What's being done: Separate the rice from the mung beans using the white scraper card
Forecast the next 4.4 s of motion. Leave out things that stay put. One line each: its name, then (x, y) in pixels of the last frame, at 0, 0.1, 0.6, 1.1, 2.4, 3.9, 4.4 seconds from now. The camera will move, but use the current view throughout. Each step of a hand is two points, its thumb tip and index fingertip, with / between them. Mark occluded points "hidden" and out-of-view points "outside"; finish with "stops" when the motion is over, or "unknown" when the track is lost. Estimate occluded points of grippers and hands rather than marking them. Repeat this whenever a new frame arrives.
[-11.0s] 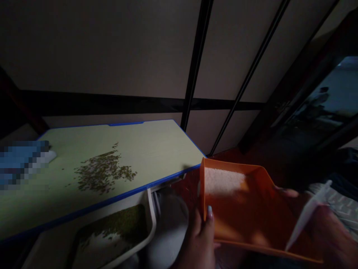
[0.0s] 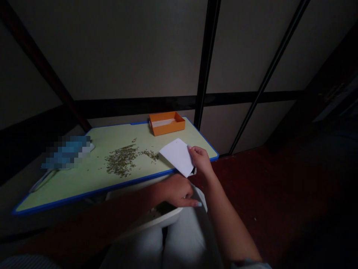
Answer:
white scraper card: (177, 156) (177, 156) (172, 152) (169, 152) (169, 157) stops
left hand: (194, 212)/(186, 199) (194, 212)/(186, 198) (203, 208)/(197, 195) (204, 213)/(196, 202) (204, 211)/(199, 205) stops
right hand: (184, 148)/(185, 147) (184, 148)/(185, 147) (174, 140)/(179, 146) (168, 143)/(174, 146) (169, 145)/(174, 149) (169, 143)/(174, 147) (167, 146)/(173, 149)

